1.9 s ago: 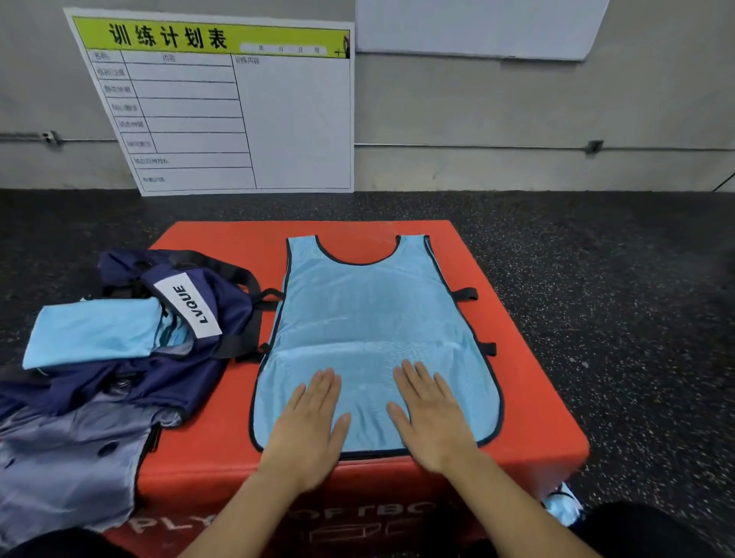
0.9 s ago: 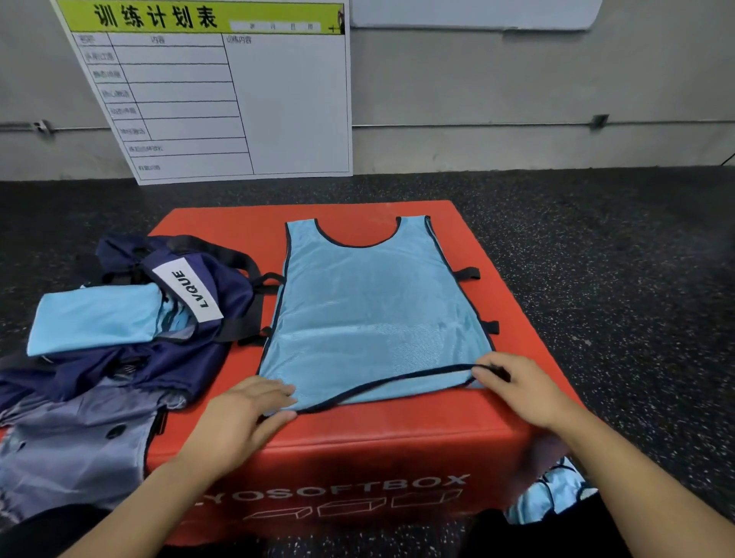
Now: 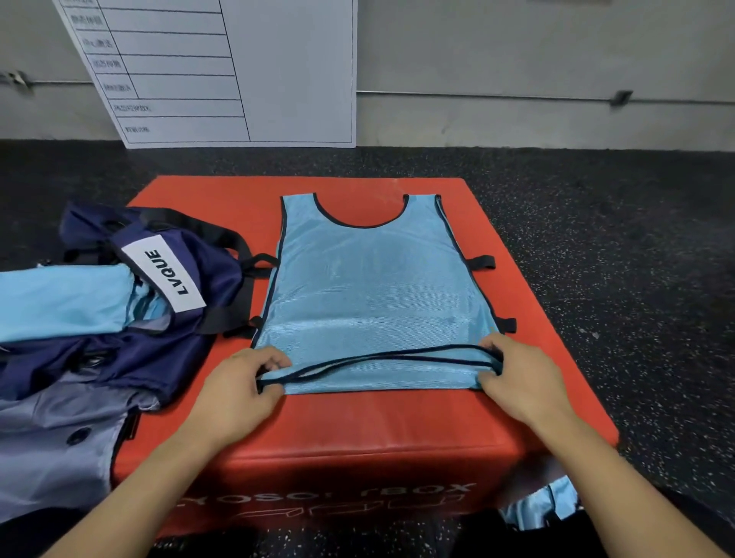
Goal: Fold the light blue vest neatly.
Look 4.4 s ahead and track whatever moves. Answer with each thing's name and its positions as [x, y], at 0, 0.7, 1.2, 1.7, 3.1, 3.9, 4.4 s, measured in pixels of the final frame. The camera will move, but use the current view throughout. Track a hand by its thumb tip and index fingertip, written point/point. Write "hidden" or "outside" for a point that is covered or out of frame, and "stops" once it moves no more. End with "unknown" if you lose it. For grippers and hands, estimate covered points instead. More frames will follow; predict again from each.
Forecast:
light blue vest with black trim: [372, 297] [370, 293] [374, 294] [372, 327] [378, 334] [382, 368] [375, 348]
left hand: [274, 391]/[287, 371] [257, 369]/[268, 364] [247, 358]/[256, 343] [259, 371]/[257, 364] [242, 378]/[264, 343] [246, 350]/[267, 312] [269, 300]/[291, 273]
right hand: [486, 376]/[478, 352] [492, 362]/[485, 350] [515, 364]/[508, 351] [501, 370]/[503, 361] [526, 399]/[498, 349] [548, 385]/[516, 326] [471, 303]/[463, 276]

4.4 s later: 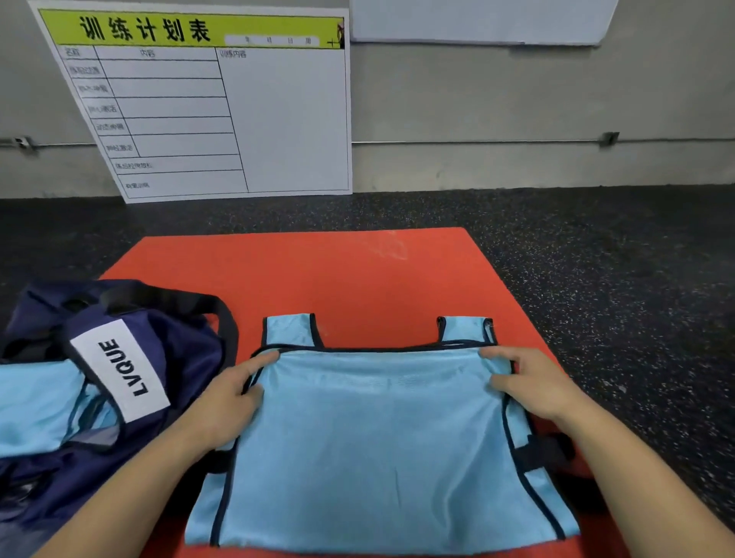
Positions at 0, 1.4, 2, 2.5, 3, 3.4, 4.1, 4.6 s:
light blue vest with black trim: [379, 437] [390, 420] [378, 420] [381, 421] [385, 427] [392, 415] [406, 388] [397, 391]
left hand: [254, 386]/[279, 354] [315, 383]/[293, 354] [327, 411]/[311, 372] [341, 422]/[321, 386] [289, 372]/[283, 354] [298, 334]/[293, 326] [336, 321]/[324, 314] [289, 392]/[275, 381]
right hand: [489, 383]/[476, 349] [477, 361]/[490, 335] [426, 410]/[431, 371] [417, 412]/[422, 377] [467, 370]/[469, 343] [481, 366]/[477, 349] [492, 340]/[492, 336] [488, 364]/[480, 349]

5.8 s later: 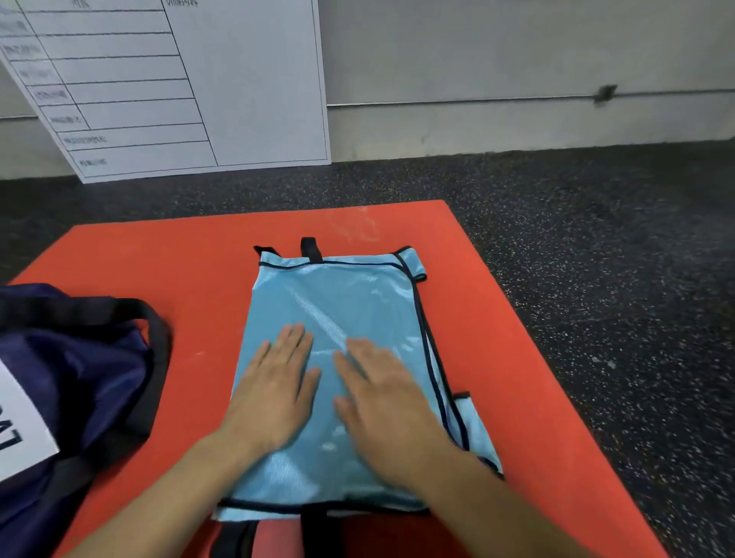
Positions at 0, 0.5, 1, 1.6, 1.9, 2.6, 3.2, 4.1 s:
light blue vest with black trim: [339, 382] [330, 390] [327, 403] [318, 411] [330, 414] [326, 397] [327, 416] [304, 515]
left hand: [316, 370]/[309, 332] [225, 508]/[255, 423] [206, 538]/[232, 492] [215, 531]/[216, 540] [215, 465]/[225, 452] [235, 438]/[249, 423] [232, 480]/[238, 428] outside/[189, 493]
right hand: [340, 397]/[340, 360] [398, 486]/[386, 416] [452, 528]/[435, 461] [443, 502]/[449, 499] [435, 413]/[431, 416] [429, 421]/[417, 404] [422, 471]/[409, 409] [409, 546]/[394, 468]

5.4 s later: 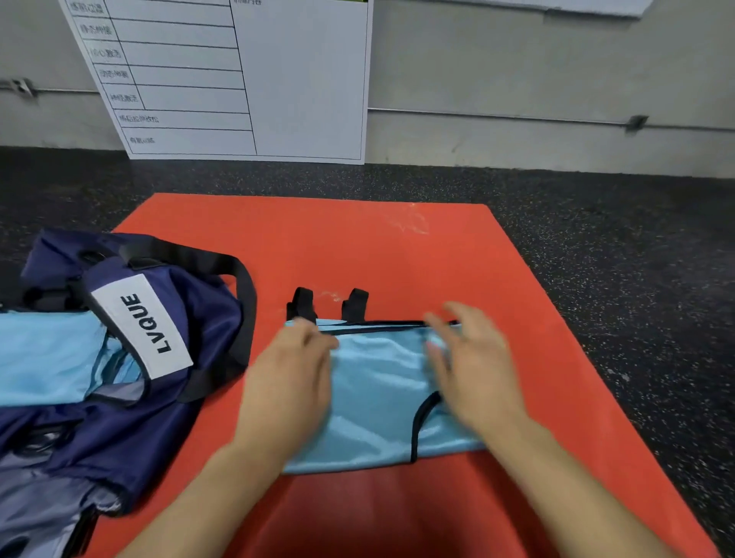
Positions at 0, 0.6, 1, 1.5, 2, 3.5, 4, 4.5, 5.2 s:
light blue vest with black trim: [379, 394] [385, 392] [381, 393] [380, 395] [376, 395] [401, 402] [404, 402] [403, 378] [401, 361]
left hand: [322, 352]/[333, 344] [323, 381]/[310, 343] [309, 382]/[297, 341] [320, 393]/[300, 352] [311, 377]/[299, 334] [420, 504]/[423, 433] [402, 519]/[419, 453] [411, 449]/[403, 371] [365, 416]/[344, 361]
right hand: [434, 341]/[433, 316] [439, 354]/[451, 319] [445, 365]/[454, 328] [406, 372]/[416, 333] [362, 346]/[348, 334] [450, 517]/[438, 440] [457, 513]/[436, 472] [442, 423]/[435, 422] [450, 402]/[433, 376]

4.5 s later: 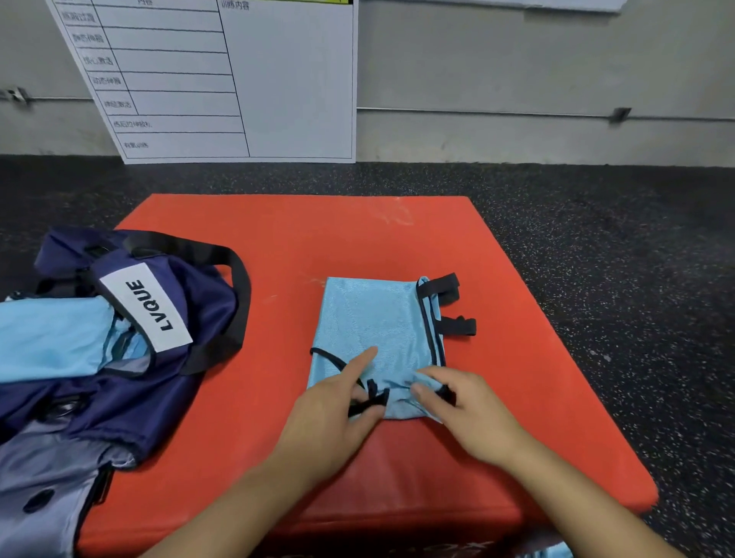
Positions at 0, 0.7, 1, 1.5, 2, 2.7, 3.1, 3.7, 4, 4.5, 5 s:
light blue vest with black trim: [377, 347] [376, 335] [379, 369] [385, 365] [383, 359] [385, 364] [382, 361] [386, 365] [394, 359] [395, 346] [394, 341]
left hand: [384, 408]/[377, 342] [344, 383]/[326, 337] [319, 387]/[318, 354] [325, 364]/[320, 339] [325, 342]/[319, 328] [350, 374]/[345, 343] [345, 362]/[342, 345] [362, 334]/[361, 312] [355, 342]/[354, 323] [335, 378]/[339, 354] [347, 391]/[356, 343]
right hand: [410, 384]/[406, 385] [421, 370]/[405, 347] [428, 385]/[408, 357] [427, 356]/[408, 322] [429, 340]/[412, 309] [374, 354]/[387, 321] [365, 355]/[373, 320] [435, 431]/[430, 402] [443, 395]/[445, 361] [428, 348]/[433, 311] [400, 402]/[392, 389]

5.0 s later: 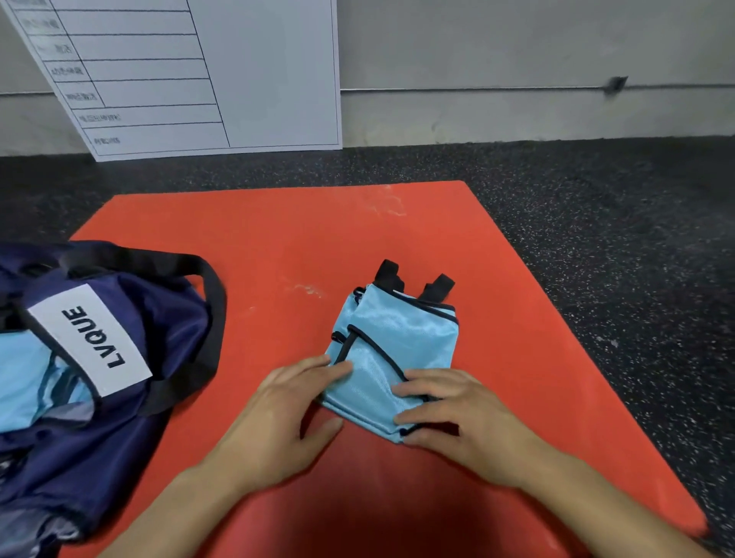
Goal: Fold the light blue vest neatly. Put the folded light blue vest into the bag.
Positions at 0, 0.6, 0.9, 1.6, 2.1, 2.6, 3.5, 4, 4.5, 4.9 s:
light blue vest with black trim: [393, 359] [375, 350] [381, 355] [382, 353] [384, 353] [384, 344] [344, 332] [95, 397] outside [1, 309]
left hand: [340, 421]/[349, 364] [335, 364]/[328, 314] [345, 369]/[318, 308] [332, 346]/[316, 295] [347, 352]/[358, 339] [347, 352]/[360, 341] [303, 342]/[306, 309] [34, 433]/[18, 386] outside outside
right hand: [403, 432]/[393, 415] [437, 360]/[414, 375] [432, 375]/[418, 354] [436, 360]/[419, 338] [429, 358]/[418, 336] [427, 346]/[418, 318] [396, 359]/[390, 296] [195, 410]/[141, 340] outside [75, 310]/[39, 259]

